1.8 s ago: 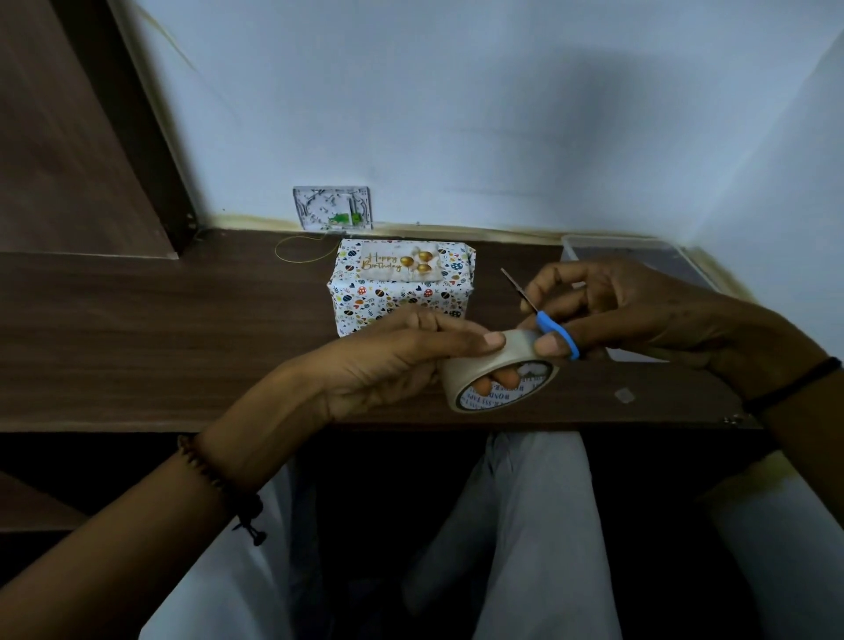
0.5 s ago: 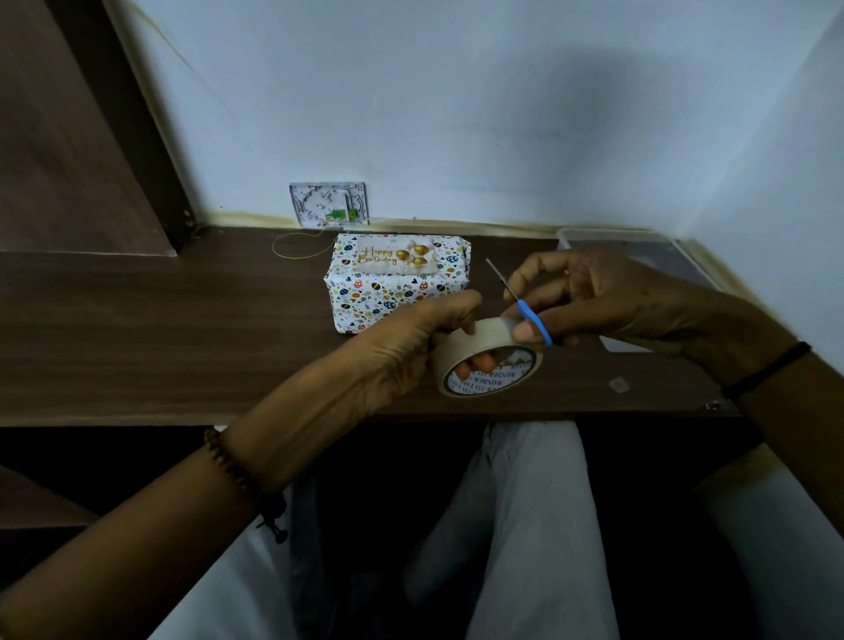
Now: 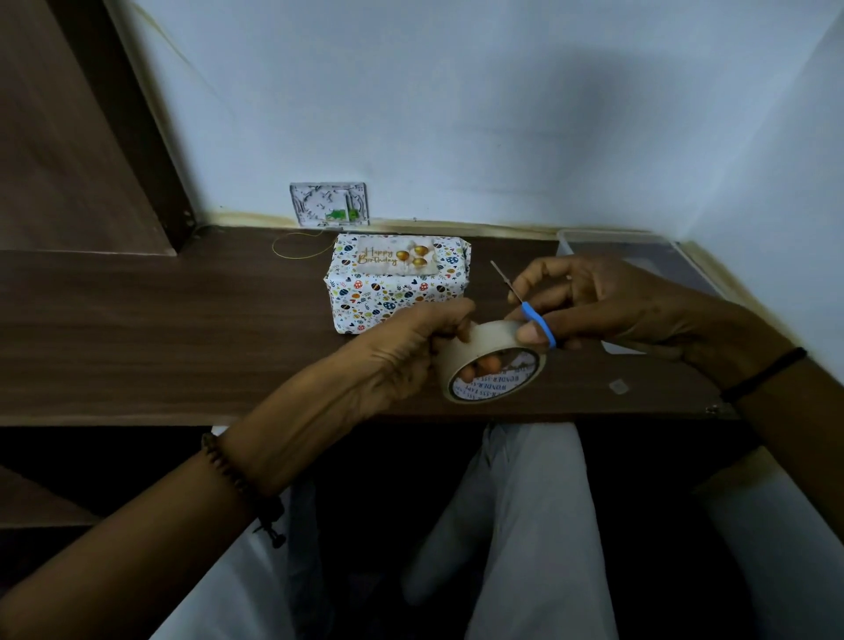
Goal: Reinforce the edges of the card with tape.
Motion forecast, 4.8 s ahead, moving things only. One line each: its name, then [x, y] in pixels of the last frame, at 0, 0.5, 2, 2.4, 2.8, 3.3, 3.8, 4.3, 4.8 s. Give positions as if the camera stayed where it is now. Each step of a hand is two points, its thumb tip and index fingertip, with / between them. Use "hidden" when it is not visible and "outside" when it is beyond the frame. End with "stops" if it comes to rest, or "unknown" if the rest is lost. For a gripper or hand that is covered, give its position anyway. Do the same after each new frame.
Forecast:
roll of clear tape: [491, 362] [494, 365] [492, 364] [492, 352] [484, 356] [471, 366] [475, 363] [486, 353] [492, 359]
left hand: [473, 325]/[473, 336] [470, 337]/[469, 342] [470, 335]/[476, 341] [479, 329]/[488, 306] [495, 349]/[478, 317] [483, 345]/[463, 321] [487, 344]/[477, 298] [493, 333]/[483, 305] [503, 334]/[467, 325]
right hand: [528, 336]/[512, 303] [527, 338]/[511, 305] [527, 337]/[512, 309] [532, 324]/[518, 302] [534, 323]/[502, 307] [516, 325]/[487, 316] [512, 328]/[494, 310] [541, 317]/[503, 307] [535, 315]/[505, 311]

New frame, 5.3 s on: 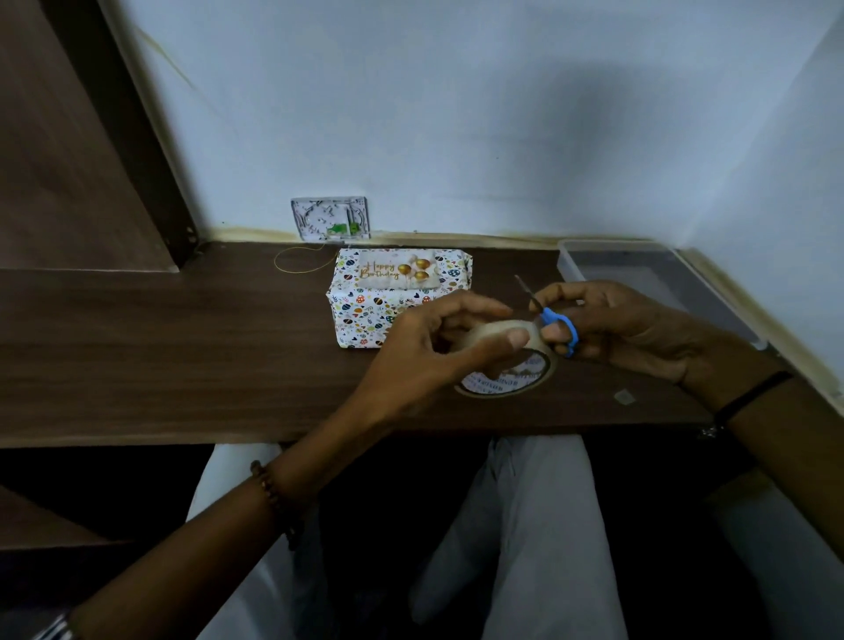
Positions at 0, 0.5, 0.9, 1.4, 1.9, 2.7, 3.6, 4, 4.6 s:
roll of clear tape: [505, 359] [523, 362] [521, 366] [520, 373] [524, 377] [532, 371] [529, 379] [530, 382] [530, 360]
small blue-handled scissors: [549, 315] [564, 314] [550, 319] [554, 320] [555, 325] [570, 319] [559, 325] [566, 327] [574, 312]
left hand: [514, 343]/[508, 324] [513, 337]/[524, 353] [527, 331]/[516, 350] [509, 334]/[501, 357] [522, 341]/[508, 360] [527, 345]/[536, 356] [520, 339]/[523, 360] [524, 356]/[537, 363] [541, 390]/[536, 337]
right hand: [554, 335]/[528, 315] [562, 338]/[546, 311] [552, 342]/[535, 315] [555, 342]/[539, 316] [556, 346]/[539, 322] [571, 342]/[548, 315] [562, 347]/[544, 322] [573, 351]/[544, 325] [588, 332]/[547, 310]

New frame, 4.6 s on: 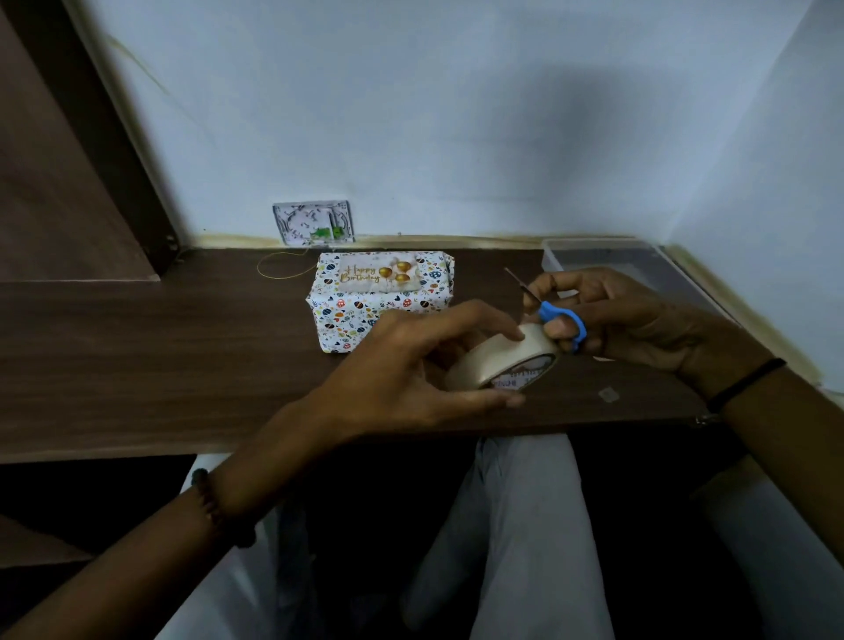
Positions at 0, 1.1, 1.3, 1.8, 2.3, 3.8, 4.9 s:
roll of clear tape: [505, 360] [501, 373] [500, 369] [496, 371] [490, 364] [453, 348] [470, 380]
small blue-handled scissors: [549, 311] [537, 311] [538, 309] [526, 317] [530, 312] [496, 302] [499, 323]
left hand: [516, 390]/[511, 337] [514, 364]/[506, 312] [505, 356]/[487, 323] [523, 364]/[482, 351] [517, 365]/[477, 335] [403, 303]/[406, 308] [468, 356]/[460, 364]
right hand: [561, 330]/[523, 310] [550, 324]/[509, 308] [550, 323]/[509, 308] [537, 331]/[503, 316] [540, 325]/[504, 311] [490, 316]/[479, 305] [501, 347]/[487, 320]

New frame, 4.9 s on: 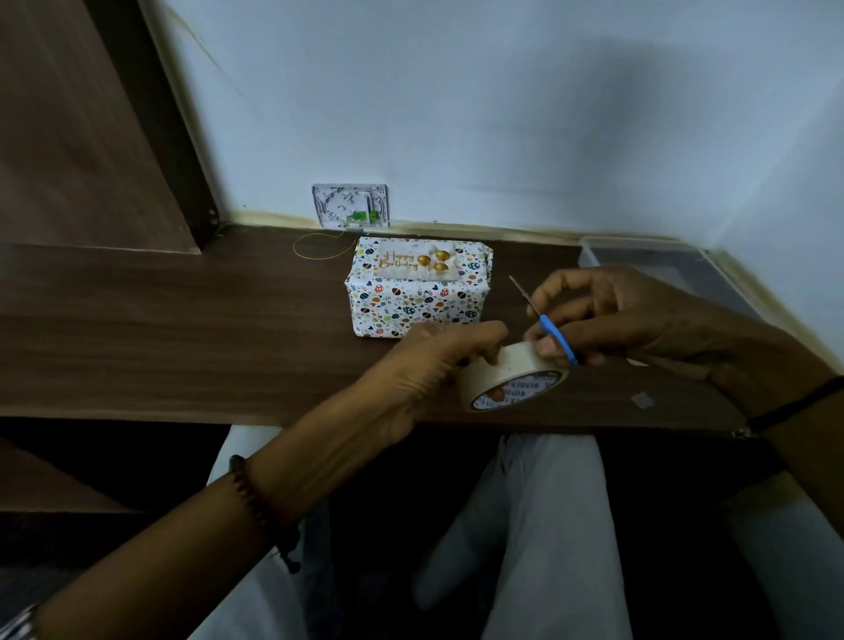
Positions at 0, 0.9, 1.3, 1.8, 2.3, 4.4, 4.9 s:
roll of clear tape: [513, 376] [513, 375] [505, 375] [514, 375] [497, 316] [461, 234] [452, 256]
small blue-handled scissors: [545, 321] [549, 318] [546, 321] [556, 321] [545, 242] [537, 244] [512, 269]
left hand: [517, 352]/[504, 359] [516, 345]/[496, 355] [517, 341]/[501, 353] [510, 342]/[509, 363] [504, 295]/[530, 295] [507, 266]/[521, 231] [485, 294]/[506, 254]
right hand: [546, 345]/[532, 316] [547, 344]/[533, 316] [544, 345]/[529, 317] [549, 344]/[536, 316] [536, 283]/[530, 247] [520, 299]/[517, 268] [526, 273]/[496, 252]

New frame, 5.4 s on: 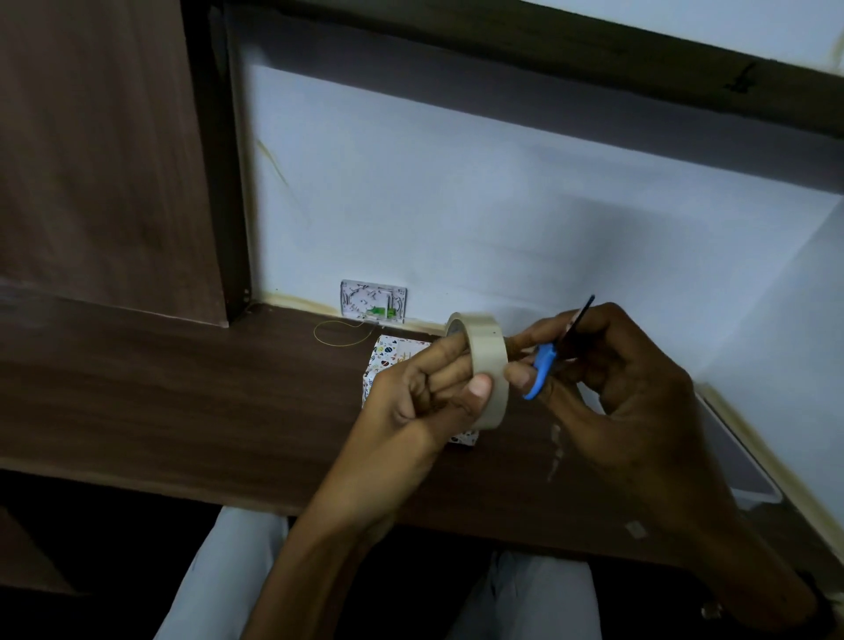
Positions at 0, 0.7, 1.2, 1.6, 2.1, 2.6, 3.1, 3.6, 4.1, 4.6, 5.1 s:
roll of clear tape: [479, 369] [500, 370] [496, 371] [498, 375] [503, 377] [499, 381] [509, 380] [524, 389] [540, 384] [557, 381] [575, 378]
small blue-handled scissors: [551, 351] [559, 341] [553, 344] [540, 358] [552, 351] [547, 354] [567, 349] [569, 358] [587, 353] [611, 356] [624, 357]
left hand: [488, 385]/[498, 331] [480, 361]/[507, 353] [476, 375]/[491, 347] [476, 369]/[488, 373] [491, 375]/[500, 374] [482, 386]/[496, 371] [503, 372]/[508, 358] [513, 372]/[510, 378] [526, 375]/[525, 369] [555, 375]/[559, 355] [567, 367]/[578, 375]
right hand: [510, 372]/[533, 336] [529, 362]/[531, 341] [522, 370]/[527, 342] [504, 378]/[521, 350] [521, 372]/[532, 344] [513, 378]/[526, 346] [552, 363]/[546, 338] [537, 372]/[552, 352] [560, 363]/[568, 345] [596, 364]/[591, 346] [596, 369]/[607, 351]

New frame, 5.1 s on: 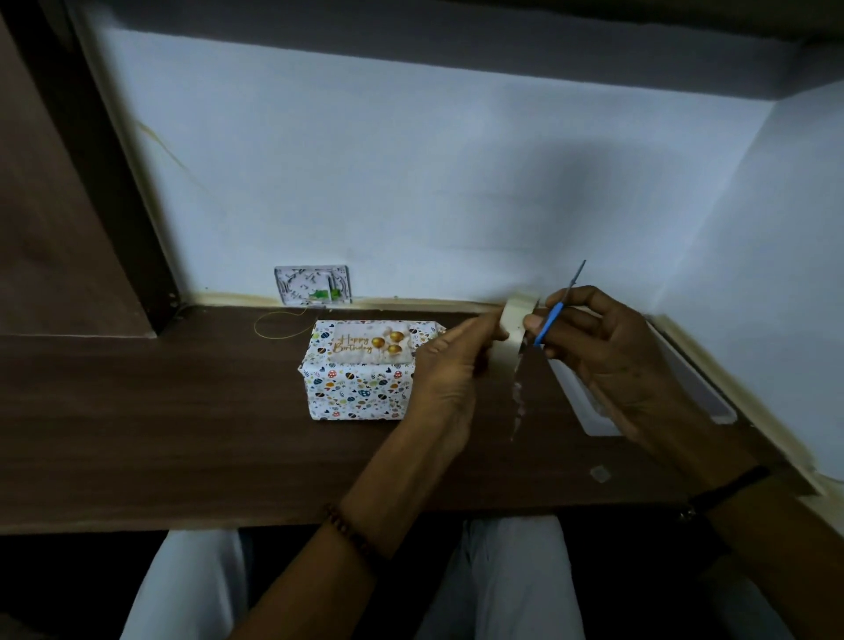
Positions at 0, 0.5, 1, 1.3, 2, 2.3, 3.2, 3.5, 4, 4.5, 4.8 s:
roll of clear tape: [512, 337] [503, 335] [507, 334] [502, 338] [494, 337] [500, 339] [492, 343] [490, 350] stops
small blue-handled scissors: [558, 306] [547, 307] [558, 301] [553, 305] [535, 310] [552, 306] [539, 312] [534, 317] [538, 312] [534, 318] [530, 317]
left hand: [503, 325]/[513, 333] [495, 336]/[497, 328] [504, 327]/[509, 320] [503, 337]/[500, 318] [480, 346]/[489, 324] [483, 337]/[482, 303] [507, 366]/[485, 332] [503, 373]/[477, 348] [496, 367]/[480, 316] [501, 371]/[477, 347] [498, 374]/[474, 347]
right hand: [531, 323]/[541, 303] [517, 326]/[530, 303] [533, 313]/[540, 296] [528, 317]/[538, 299] [503, 326]/[519, 306] [521, 315]/[532, 303] [513, 322]/[518, 312] [510, 326]/[511, 321] [513, 320]/[515, 316] [511, 329]/[515, 322] [510, 331]/[512, 320]

